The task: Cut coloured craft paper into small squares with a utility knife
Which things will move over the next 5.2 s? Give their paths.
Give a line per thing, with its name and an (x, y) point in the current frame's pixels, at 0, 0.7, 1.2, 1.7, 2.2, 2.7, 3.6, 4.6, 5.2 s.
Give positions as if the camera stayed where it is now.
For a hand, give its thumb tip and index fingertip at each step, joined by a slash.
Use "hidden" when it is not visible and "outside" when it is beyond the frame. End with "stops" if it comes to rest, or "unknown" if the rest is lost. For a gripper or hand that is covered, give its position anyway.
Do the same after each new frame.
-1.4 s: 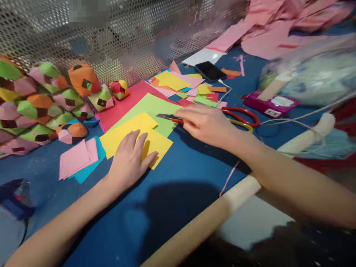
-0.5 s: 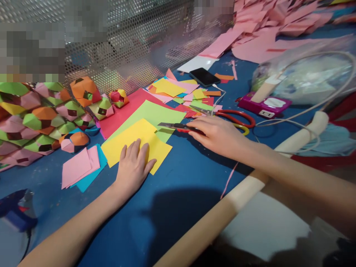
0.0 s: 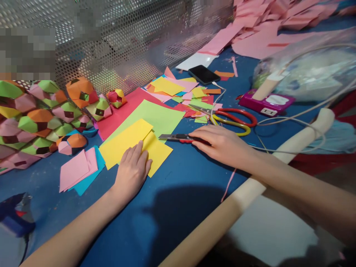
red and black utility knife: (188, 139) (189, 139) (204, 145) (217, 166) (221, 171) (223, 177) (225, 184) (218, 190) (215, 194)
folded yellow paper square: (156, 153) (163, 159) (164, 161) (169, 162) (169, 162) (168, 162) stops
left hand: (149, 160)/(147, 155) (153, 160)/(150, 155) (151, 160)/(151, 154) (166, 171)/(177, 162) (171, 173)/(181, 163) stops
right hand: (193, 141)/(188, 137) (195, 141)/(189, 138) (210, 147)/(201, 142) (225, 167)/(210, 164) (229, 172)/(213, 168) (234, 183)/(220, 176) (237, 190)/(218, 182) (236, 198)/(213, 187) (231, 201)/(206, 190)

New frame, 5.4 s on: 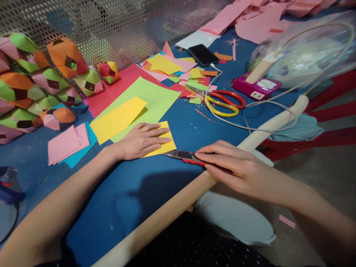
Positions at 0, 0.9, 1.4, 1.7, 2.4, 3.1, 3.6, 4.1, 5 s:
red and black utility knife: (196, 158) (186, 160) (181, 160) (178, 160) (171, 166) (198, 115) (196, 117) stops
folded yellow paper square: (157, 140) (157, 140) (158, 140) (157, 141) (157, 141) (156, 140) (156, 134) (145, 133) (138, 125)
left hand: (159, 147)/(172, 140) (159, 148)/(171, 141) (159, 148)/(170, 141) (160, 149)/(171, 142) (160, 149)/(170, 140) (160, 157)/(157, 146) (154, 142)/(155, 141) (139, 121)/(137, 134) (129, 120)/(121, 119)
right hand: (207, 167)/(190, 158) (197, 169)/(179, 162) (192, 169)/(176, 162) (189, 169)/(172, 162) (185, 173)/(168, 168) (197, 127)/(189, 121) (163, 134)/(162, 137) (138, 112)/(146, 118) (138, 95)/(147, 103)

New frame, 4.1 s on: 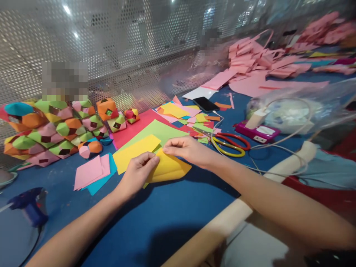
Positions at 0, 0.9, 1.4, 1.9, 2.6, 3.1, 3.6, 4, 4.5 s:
folded yellow paper square: (166, 168) (161, 158) (166, 145) (165, 160) (176, 126) (99, 165) (100, 171) (94, 171) (94, 171)
left hand: (161, 157)/(158, 167) (152, 155)/(144, 153) unknown
right hand: (161, 151)/(166, 156) (160, 137)/(167, 143) (166, 148)/(174, 152) (168, 148)/(177, 154) (185, 123)/(186, 125) (109, 158)/(113, 159) (122, 168)/(117, 164) (136, 152)/(130, 145) (158, 150)/(151, 149)

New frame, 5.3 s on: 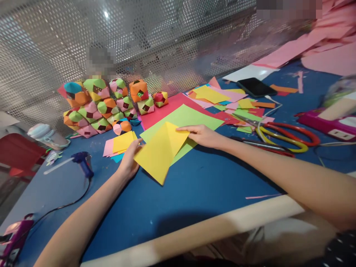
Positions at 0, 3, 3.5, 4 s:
long yellow paper strip: (161, 151) (170, 173) (171, 184) (169, 171)
right hand: (189, 134)/(176, 130) (182, 146)/(178, 147) (183, 152)/(176, 150) (182, 152)/(176, 151)

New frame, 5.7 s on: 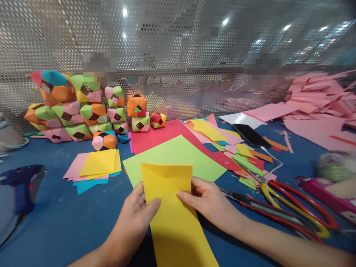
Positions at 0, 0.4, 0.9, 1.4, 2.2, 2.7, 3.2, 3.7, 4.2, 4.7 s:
long yellow paper strip: (174, 219) (172, 217) (157, 200) (166, 211) (165, 208) (158, 202) (157, 202) (159, 198) (170, 186) (170, 179)
left hand: (167, 196)/(163, 180) (166, 195)/(162, 184) (150, 184)/(147, 174) (158, 190)/(156, 177) (150, 187)/(147, 177) (143, 187)/(147, 176) (147, 192)/(146, 177) (150, 189)/(146, 174) (155, 188)/(145, 173) (159, 192)/(147, 175)
right hand: (177, 194)/(175, 193) (181, 189)/(177, 186) (175, 202)/(167, 178) (188, 170)/(182, 170) (187, 204)/(180, 205) (181, 208)/(175, 208) (181, 209)/(175, 210) (181, 206)/(178, 202) (187, 189)/(197, 203) (187, 186)/(185, 178)

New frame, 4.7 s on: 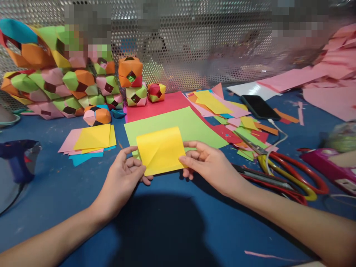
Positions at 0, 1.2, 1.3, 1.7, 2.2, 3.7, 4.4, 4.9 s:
long yellow paper strip: (161, 151) (156, 148) (156, 149) (158, 153) (161, 154) (162, 157) (160, 155) (155, 156)
left hand: (149, 164)/(139, 149) (147, 163)/(134, 147) (147, 163)/(135, 148) (146, 165)/(137, 151) (150, 174)/(155, 173) (145, 175)/(154, 179) (180, 200)/(166, 184) (194, 220)/(173, 190)
right hand: (178, 158)/(178, 151) (185, 163)/(174, 150) (184, 163)/(174, 158) (181, 162)/(178, 166) (182, 166)/(178, 168) (193, 169)/(180, 170) (190, 175)/(177, 171) (170, 172)/(156, 177)

